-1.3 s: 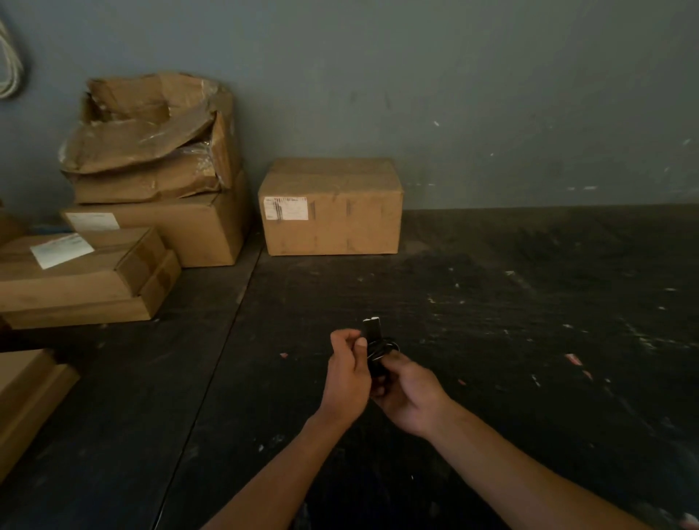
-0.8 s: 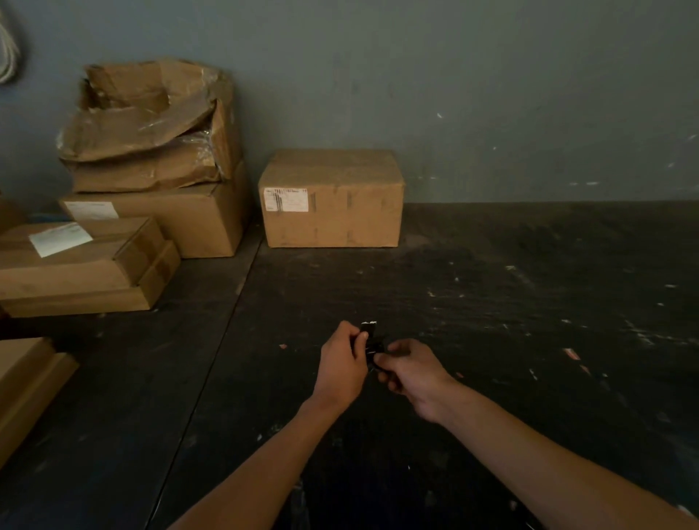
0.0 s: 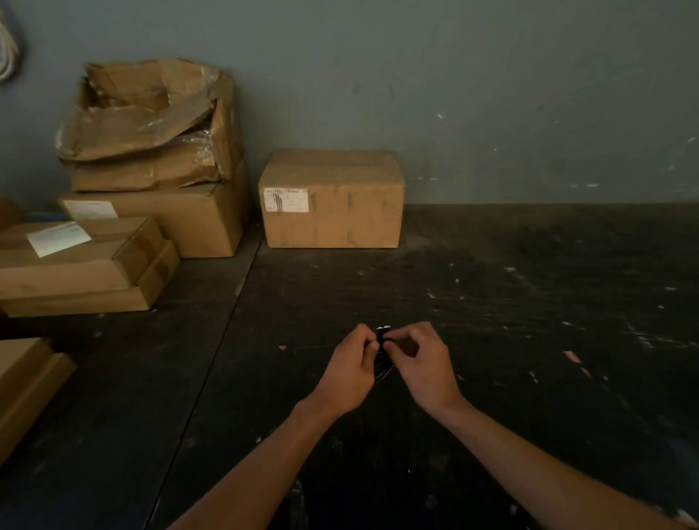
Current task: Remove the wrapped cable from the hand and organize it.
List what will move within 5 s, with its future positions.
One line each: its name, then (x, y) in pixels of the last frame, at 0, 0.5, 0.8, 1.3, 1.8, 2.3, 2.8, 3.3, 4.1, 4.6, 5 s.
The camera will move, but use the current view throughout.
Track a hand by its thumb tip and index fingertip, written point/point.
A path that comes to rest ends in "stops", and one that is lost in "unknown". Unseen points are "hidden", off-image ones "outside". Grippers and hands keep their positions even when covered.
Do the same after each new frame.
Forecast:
coiled black cable: (381, 358) (376, 371) (378, 348) (389, 340) (403, 361) (402, 392) (393, 399) (377, 381) (368, 372) (372, 350) (373, 350)
small black twist tie: hidden (537, 515) (537, 515) (537, 515) (537, 515) (540, 520) (410, 367) (379, 348) (377, 350) hidden hidden
left hand: (376, 344)/(381, 345) (376, 342)/(385, 348) (376, 338)/(375, 317) (360, 330)/(370, 319) (382, 335)/(393, 330) (384, 358)/(400, 358) (388, 351)/(404, 374) (369, 336)/(385, 360) (352, 331)/(366, 342) (363, 319)/(373, 340) (361, 325)/(375, 312)
right hand: (386, 344)/(382, 334) (387, 345)/(384, 327) (411, 332)/(407, 323) (427, 342)/(426, 331) (454, 405)/(454, 396) (528, 521)/(532, 508) (403, 375)/(405, 359) (382, 350)/(377, 340) (384, 355)/(378, 354) (379, 352)/(371, 351) (377, 372)/(371, 374)

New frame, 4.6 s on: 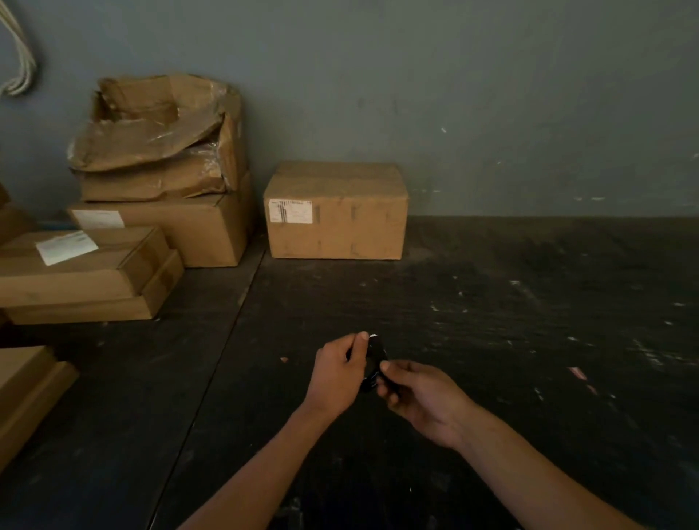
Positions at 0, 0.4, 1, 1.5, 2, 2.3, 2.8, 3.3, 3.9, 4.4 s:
coiled black cable: (374, 365) (374, 365) (389, 372) (392, 371) (374, 387) (374, 392) (378, 413) (375, 426) (375, 384) (376, 409)
small black twist tie: hidden hidden hidden hidden (379, 366) (378, 367) (387, 379) (386, 388) hidden hidden
left hand: (364, 334)/(375, 355) (363, 339)/(377, 326) (372, 360)/(384, 339) (375, 363)/(376, 355) (370, 364)/(372, 355) (370, 363)/(376, 353) (382, 382)/(390, 378) (382, 392)/(385, 388) (364, 391)/(351, 372) (354, 404)/(353, 391)
right hand: (381, 367)/(372, 366) (378, 387)/(372, 389) (377, 367)/(368, 365) (382, 374)/(373, 368) (389, 369)/(391, 354) (383, 387)/(380, 360) (397, 372)/(390, 368) (390, 385)/(388, 363) (411, 363)/(398, 356) (407, 411)/(399, 404)

